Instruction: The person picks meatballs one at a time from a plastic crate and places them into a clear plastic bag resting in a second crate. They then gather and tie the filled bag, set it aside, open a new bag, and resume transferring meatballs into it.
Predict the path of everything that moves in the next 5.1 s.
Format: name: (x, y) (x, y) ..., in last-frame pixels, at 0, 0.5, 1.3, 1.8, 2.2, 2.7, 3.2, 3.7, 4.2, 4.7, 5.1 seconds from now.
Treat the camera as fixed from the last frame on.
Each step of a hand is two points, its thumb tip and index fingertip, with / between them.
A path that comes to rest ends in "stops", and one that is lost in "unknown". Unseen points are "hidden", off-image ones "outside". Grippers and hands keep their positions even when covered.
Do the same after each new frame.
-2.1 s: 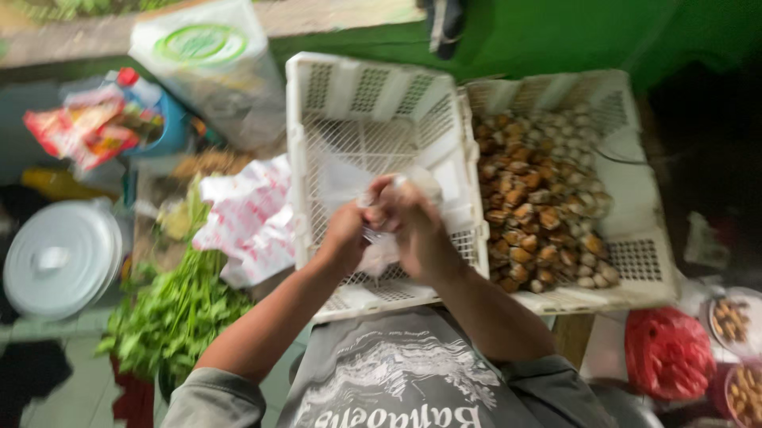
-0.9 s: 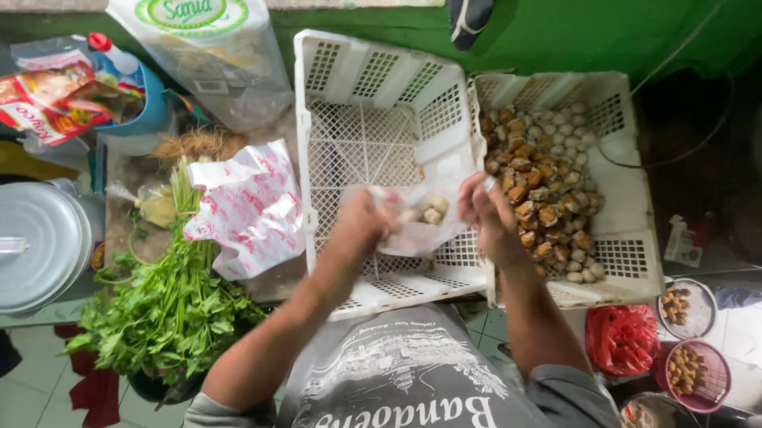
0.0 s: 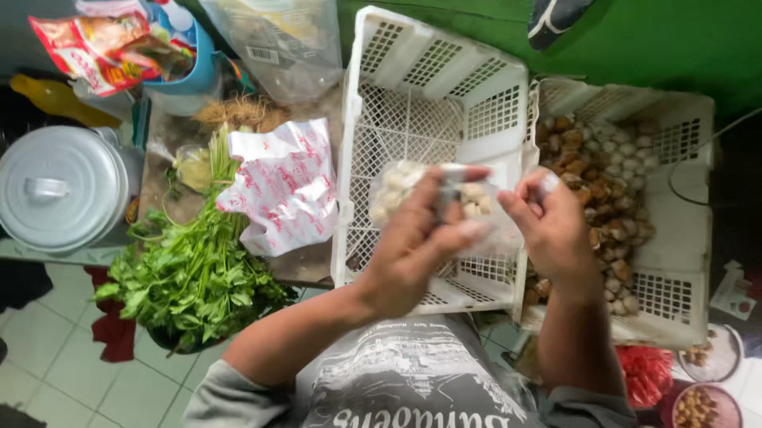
clear plastic bag of meatballs: (435, 204) (434, 213) (427, 212) (420, 215) (421, 223) (450, 221) (505, 230) (482, 231) (492, 199) (473, 235) outside
left hand: (462, 233)/(473, 186) (404, 234)/(417, 210) (399, 298)/(419, 249) (409, 316)/(422, 257) (422, 320)/(441, 264) (554, 246)/(539, 248) (493, 198)/(501, 182) (476, 196)/(484, 189) (475, 206)/(476, 194) (446, 215)/(487, 217) unknown
right hand: (501, 188)/(508, 199) (502, 194)/(505, 209) (450, 258)/(445, 248) (417, 252)/(425, 265) (469, 198)/(478, 180) (551, 236)/(534, 192) (643, 275)/(549, 249) (559, 242)/(516, 234) (550, 183)/(521, 191) (562, 305)/(484, 179) (519, 324)/(441, 226)

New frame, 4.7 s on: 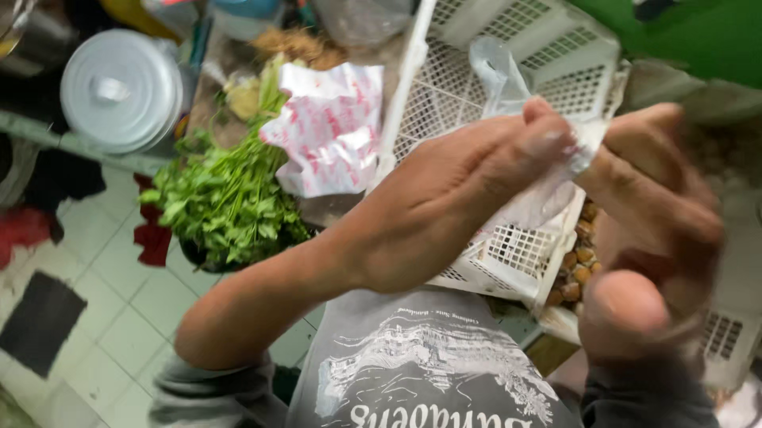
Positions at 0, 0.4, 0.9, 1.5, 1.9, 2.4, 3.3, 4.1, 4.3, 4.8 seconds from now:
clear plastic bag of meatballs: (530, 196) (279, 407) (242, 332) hidden hidden hidden hidden hidden hidden hidden
stack of white plastic bags with red print: (326, 128) (326, 128) (326, 128) (326, 128) (326, 128) (326, 128) (336, 122) (322, 128) (306, 127) (346, 88)
clear plastic bag with red print: hidden hidden hidden hidden hidden hidden hidden (329, 182) (308, 178) (185, 157)
right hand: (624, 289)/(556, 139) (567, 297)/(498, 175) (614, 183)/(591, 170) (502, 302)/(497, 282) (560, 322)/(554, 302) unknown

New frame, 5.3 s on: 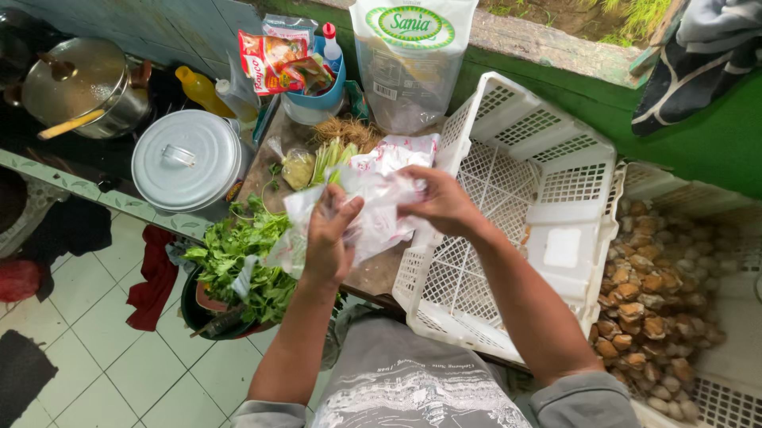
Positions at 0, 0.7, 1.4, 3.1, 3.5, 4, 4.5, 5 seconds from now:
clear plastic bag with red print: (357, 214) (393, 185) (677, 323) hidden (564, 315) (581, 323) (593, 313) (606, 303)
left hand: (357, 204)/(339, 209) (374, 244)/(332, 198) (388, 194)/(397, 162) (577, 314)/(543, 257) (579, 334)/(574, 303) (591, 361)/(585, 299) outside (612, 369)/(547, 278)
right hand: (395, 209)/(390, 181) (466, 149)/(457, 142) outside unknown

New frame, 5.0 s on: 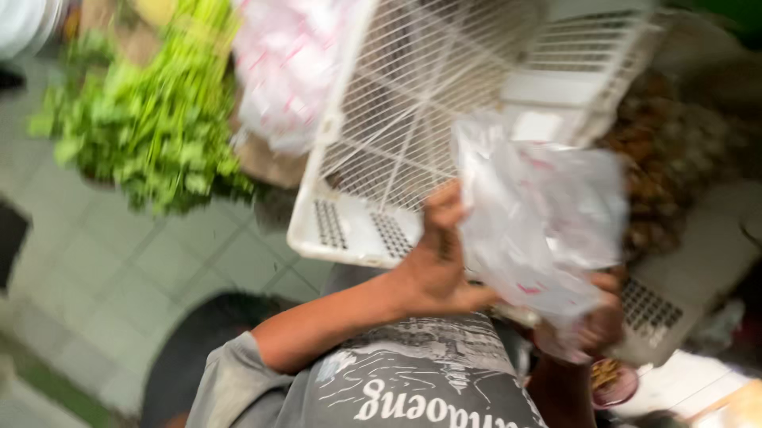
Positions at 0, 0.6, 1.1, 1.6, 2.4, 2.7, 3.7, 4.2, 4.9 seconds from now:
clear plastic bag with red print: (542, 220) (465, 202) (473, 224) (416, 173) (418, 194) (403, 202) (433, 153) (444, 185) (434, 182)
left hand: (513, 302)/(462, 194) (417, 163)/(436, 134) (416, 246)/(425, 240) (418, 199)/(419, 182) (418, 185)/(447, 199) (412, 215)/(439, 221) (448, 198)/(451, 196) (407, 177)/(403, 171) (399, 167)/(400, 175)
right hand: (555, 306)/(570, 280) (520, 259)/(541, 223) (496, 239)/(501, 220) (634, 246)/(651, 223) (445, 189)/(415, 170) (405, 162)/(385, 140) (422, 132)/(420, 121) (630, 222)/(622, 218) (635, 218)/(641, 221)

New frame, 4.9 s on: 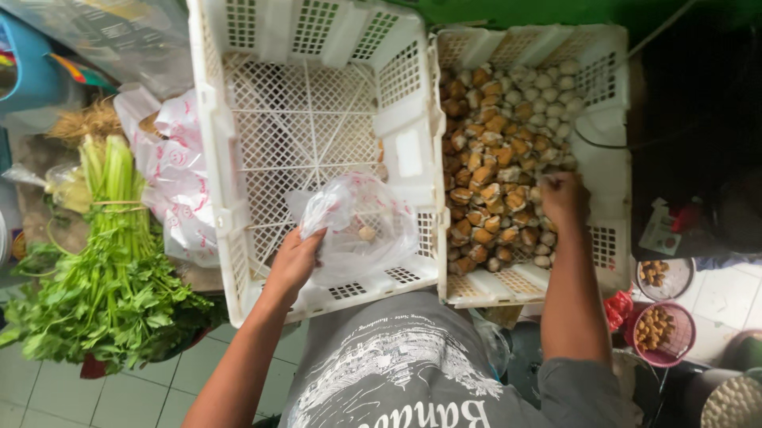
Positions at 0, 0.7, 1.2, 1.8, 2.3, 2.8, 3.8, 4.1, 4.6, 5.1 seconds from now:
clear plastic bag with red print: (357, 226) (349, 212) (351, 212) (355, 215) (363, 220) (365, 228) (354, 231) (368, 246) (364, 218) (363, 221)
pale round meatball: hidden hidden hidden (430, 213) (375, 235) (375, 235) hidden hidden hidden hidden
left hand: (322, 228)/(329, 234) (328, 212)/(330, 212) (319, 203)/(329, 207) (343, 204)/(352, 215) (347, 193)/(362, 185) (343, 223)/(358, 214) (336, 240)/(350, 224) (341, 249)/(345, 253) (344, 218)/(346, 198) (348, 240)/(353, 231)
right hand: (535, 174)/(545, 174) (502, 174)/(494, 168) (541, 162)/(559, 142) (447, 223)/(432, 203) (412, 259)/(404, 249) (535, 220)/(535, 195) (375, 235)/(376, 220) (491, 221)/(491, 224) (520, 226)/(519, 227) (486, 216)/(473, 206)

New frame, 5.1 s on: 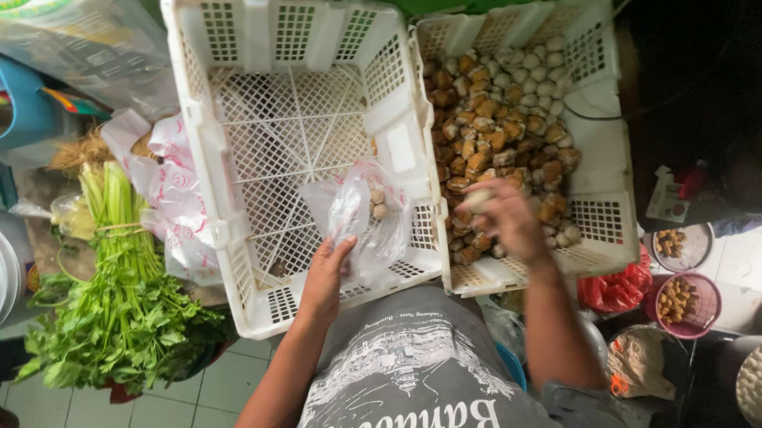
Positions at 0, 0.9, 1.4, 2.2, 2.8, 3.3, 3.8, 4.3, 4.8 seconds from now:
pale round meatball: (477, 200) (369, 232) (369, 232) hidden hidden hidden hidden hidden hidden
pale round meatball: hidden hidden (499, 207) (370, 231) stops
pale round meatball: hidden hidden hidden hidden hidden (447, 184) (359, 242) stops
left hand: (351, 239)/(355, 231) (323, 236)/(330, 230) (331, 236)/(340, 228) (320, 234)/(331, 218) (317, 235)/(326, 220) (321, 234)/(331, 219) (315, 238)/(323, 223) (312, 242)/(318, 227) (326, 238)/(334, 224)
right hand: (486, 201)/(472, 193) (519, 202)/(531, 179) (498, 213)/(496, 197) (542, 152)/(545, 140) (521, 152)/(535, 138) (455, 177)/(448, 175) (488, 120)/(483, 119) (544, 90)/(553, 85) (467, 148)/(458, 146)

